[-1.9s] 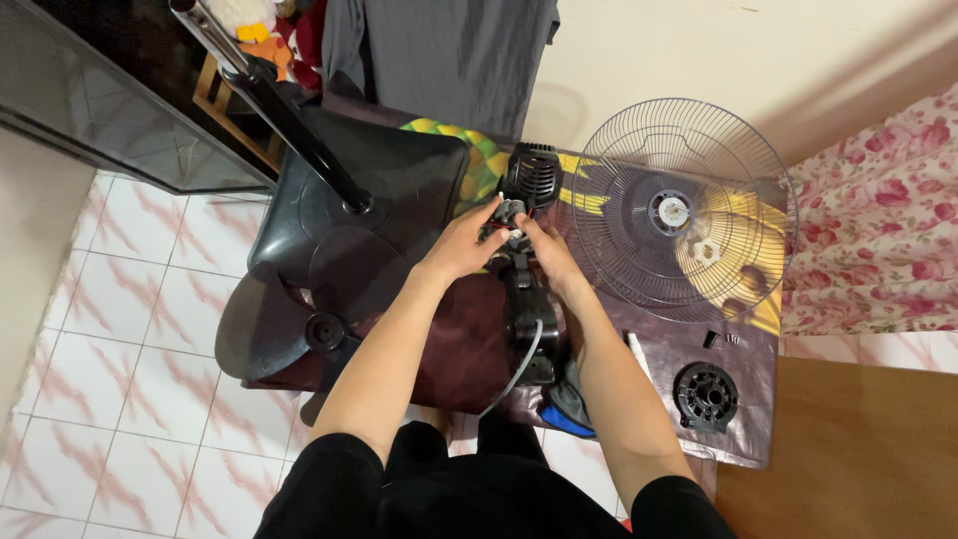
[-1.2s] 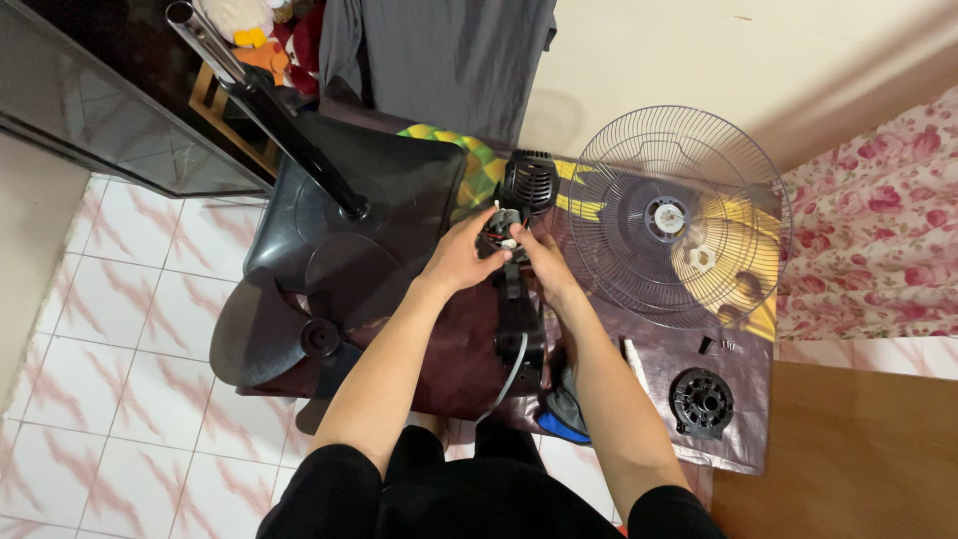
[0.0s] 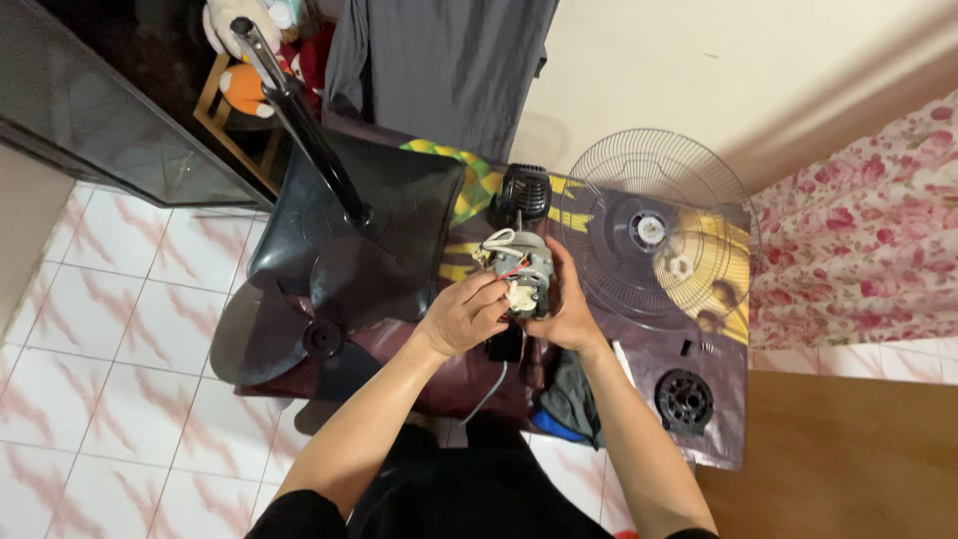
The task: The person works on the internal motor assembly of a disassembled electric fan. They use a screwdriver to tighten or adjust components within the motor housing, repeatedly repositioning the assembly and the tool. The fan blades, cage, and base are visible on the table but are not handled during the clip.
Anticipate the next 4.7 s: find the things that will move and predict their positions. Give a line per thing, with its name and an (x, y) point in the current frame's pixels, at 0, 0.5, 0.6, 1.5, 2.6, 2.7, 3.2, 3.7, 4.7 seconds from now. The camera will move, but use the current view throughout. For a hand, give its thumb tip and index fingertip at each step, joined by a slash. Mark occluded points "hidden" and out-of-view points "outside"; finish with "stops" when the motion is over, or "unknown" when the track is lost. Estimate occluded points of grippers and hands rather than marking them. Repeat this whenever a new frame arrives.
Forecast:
fan motor assembly with black neck and cord: (518, 281) (522, 299) (522, 303) (515, 300) (524, 300) stops
red-handled screwdriver: hidden hidden hidden (648, 335) (651, 279) (651, 278) (636, 277) (587, 271) (603, 278)
left hand: (507, 322)/(506, 301) (512, 333)/(514, 311) (513, 333)/(515, 313) (507, 331)/(503, 298) (516, 333)/(526, 299) (517, 333)/(527, 298) (519, 332)/(531, 299) stops
right hand: (520, 322)/(547, 237) (532, 352)/(564, 266) (547, 347)/(572, 282) (653, 335)/(657, 323) (711, 250)/(698, 232) (709, 247)/(696, 229) (685, 242)/(679, 221) (578, 264)/(636, 224) (602, 258)/(644, 221)

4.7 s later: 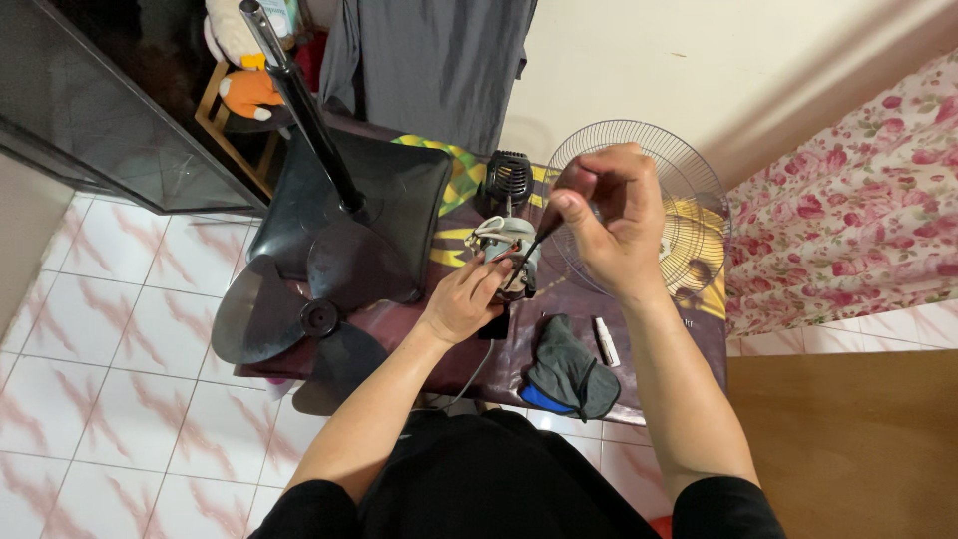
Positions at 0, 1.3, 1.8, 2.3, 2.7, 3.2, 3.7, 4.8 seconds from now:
red-handled screwdriver: (557, 214) (552, 194) (553, 191) (555, 187) (558, 183) (552, 177) (553, 171) (524, 238)
right hand: (556, 197)/(588, 159) (530, 224)/(537, 220) (535, 220)/(534, 216) (536, 216)/(534, 210) (540, 212)/(539, 205) (543, 212)/(536, 207) (540, 217)/(538, 205) (512, 276)/(518, 273)

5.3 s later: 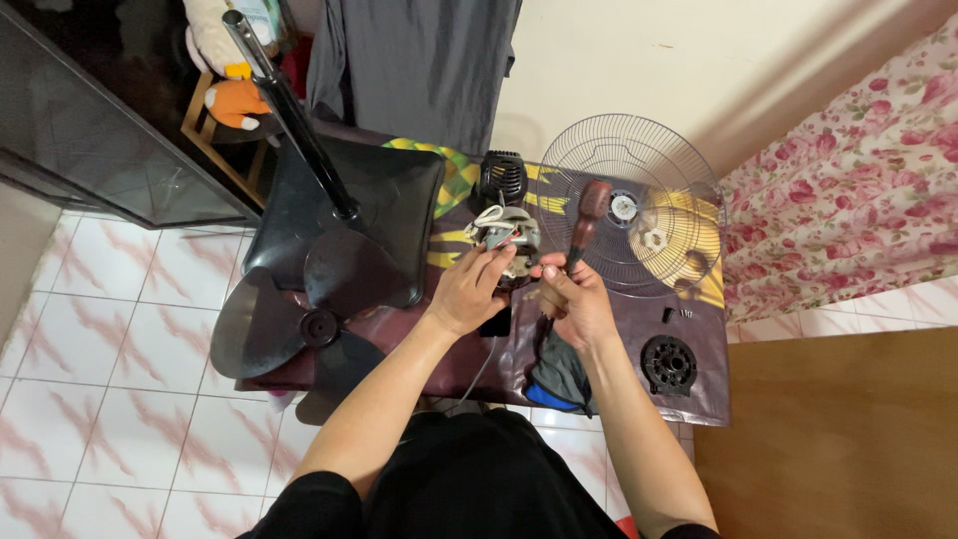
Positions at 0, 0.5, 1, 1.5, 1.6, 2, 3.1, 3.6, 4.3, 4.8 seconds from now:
fan motor assembly with black neck and cord: (506, 256) (505, 261) (501, 261) (512, 253) (509, 263) (495, 297) (497, 264) (492, 259) stops
red-handled screwdriver: (581, 237) (587, 260) (554, 269) (521, 278) (514, 285) (517, 295) (514, 226) (497, 212) (542, 187) (560, 247)
left hand: (499, 296)/(511, 246) (499, 295)/(510, 247) (495, 293)/(502, 248) (507, 279)/(512, 222) (505, 277)/(503, 213) (491, 277)/(482, 231) (488, 243)/(487, 214) (492, 239)/(484, 210) (484, 235)/(478, 208) (484, 233)/(481, 210)
right hand: (551, 269)/(549, 262) (552, 288)/(553, 284) (531, 287)/(530, 289) (504, 277)/(498, 265) (501, 287)/(494, 279) (507, 313)/(501, 320) (505, 253)/(509, 250) (492, 239)/(496, 239) (535, 210)/(531, 208) (532, 241)/(537, 237)

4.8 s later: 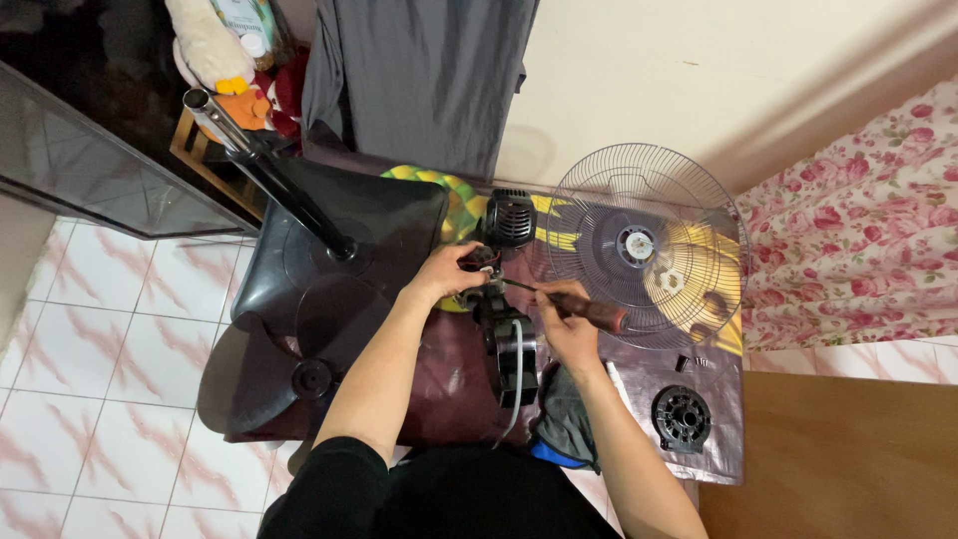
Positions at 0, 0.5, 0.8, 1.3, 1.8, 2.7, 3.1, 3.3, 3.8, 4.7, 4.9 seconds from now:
red-handled screwdriver: (569, 304) (564, 307) (554, 313) (534, 302) (541, 289) (557, 280) (560, 282) (567, 276) stops
left hand: (487, 279)/(484, 250) (487, 281)/(482, 250) (487, 283)/(485, 258) (485, 278)/(481, 254) (480, 273)/(470, 253) (474, 282)/(445, 262) (473, 290)/(439, 274) (477, 292)/(439, 275) (475, 296)/(434, 280) stops
right hand: (539, 295)/(544, 291) (533, 297)/(536, 292) (523, 302)/(527, 299) (507, 300)/(512, 290) (531, 299)/(533, 279) (578, 284)/(597, 271) (595, 290)/(602, 267) (594, 275)/(619, 268) (606, 272)/(619, 265) (614, 265)/(624, 268) (612, 267)/(625, 273)

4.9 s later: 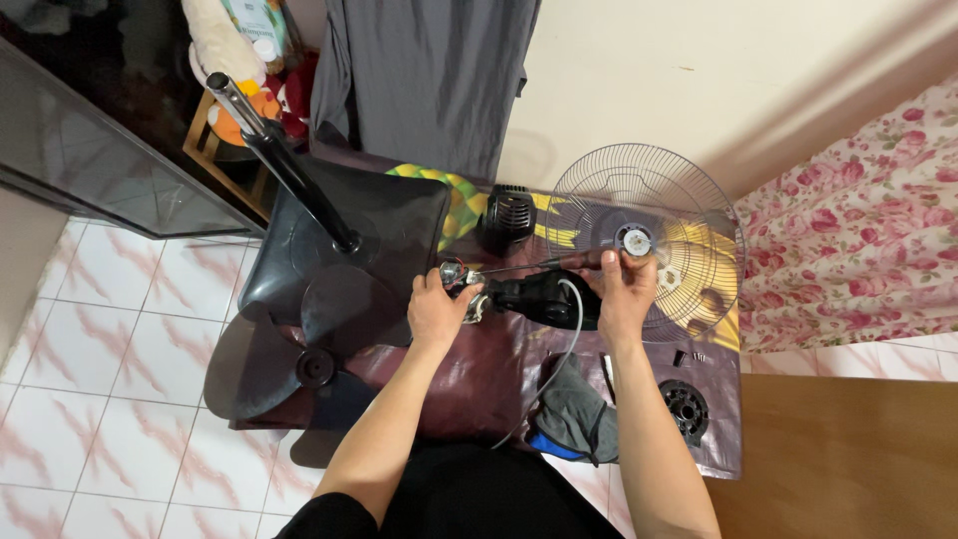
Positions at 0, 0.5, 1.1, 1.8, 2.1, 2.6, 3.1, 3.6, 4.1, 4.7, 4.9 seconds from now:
red-handled screwdriver: (570, 262) (572, 264) (573, 264) (563, 268) (554, 280) (552, 286) (555, 301) (566, 294) (566, 293) stops
left hand: (480, 286)/(440, 275) (481, 284)/(440, 275) (479, 283)/(442, 279) (468, 287)/(435, 272) (460, 281)/(440, 269) (464, 285)/(442, 271) (472, 289)/(441, 270) (439, 286)/(434, 260) (431, 281)/(440, 280) (430, 272)/(438, 279) (464, 310)/(454, 262)
right hand: (611, 256)/(624, 262) (613, 260)/(626, 268) (603, 261)/(622, 256) (592, 270)/(613, 262) (569, 285)/(604, 269) (567, 290)/(601, 275) (570, 308)/(606, 295) (581, 297)/(615, 286) (580, 295)/(615, 284) (577, 288)/(613, 278) (574, 289)/(610, 278)

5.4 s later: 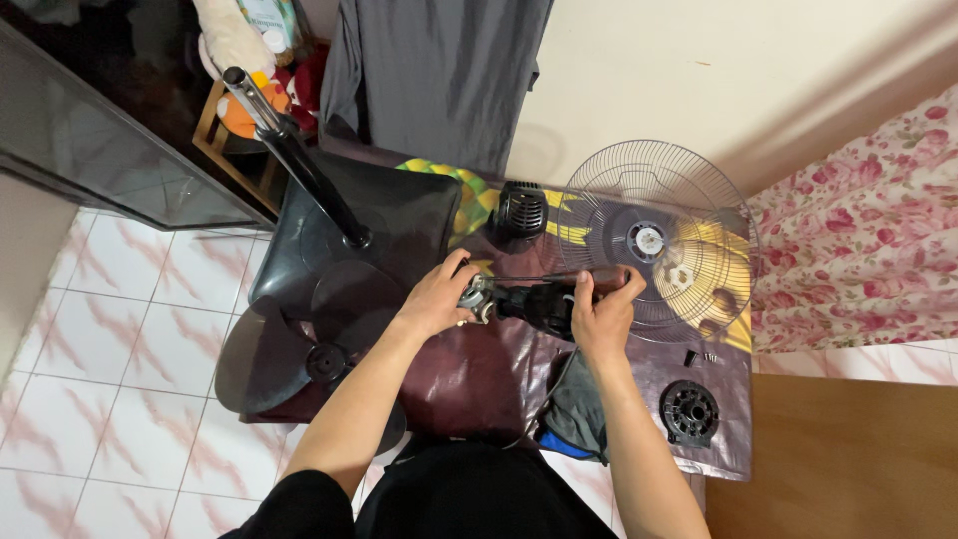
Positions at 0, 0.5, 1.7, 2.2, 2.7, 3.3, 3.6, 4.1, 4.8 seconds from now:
red-handled screwdriver: (570, 277) (573, 272) (576, 275) (578, 267) (577, 263) (583, 259) (593, 275) (576, 330) (527, 277)
left hand: (470, 319)/(475, 270) (467, 296)/(467, 257) (470, 322)/(472, 263) (470, 319)/(474, 268) (468, 318)/(470, 268) (475, 314)/(475, 251) (478, 291)/(472, 258) (453, 288)/(459, 265) (456, 275)/(452, 242)
right hand: (584, 275)/(624, 268) (586, 267)/(622, 258) (590, 268)/(626, 260) (605, 265)/(620, 249) (614, 258)/(626, 254) (619, 246)/(633, 252) (642, 265)/(645, 266) (599, 333)/(605, 329) (517, 352)/(526, 296)

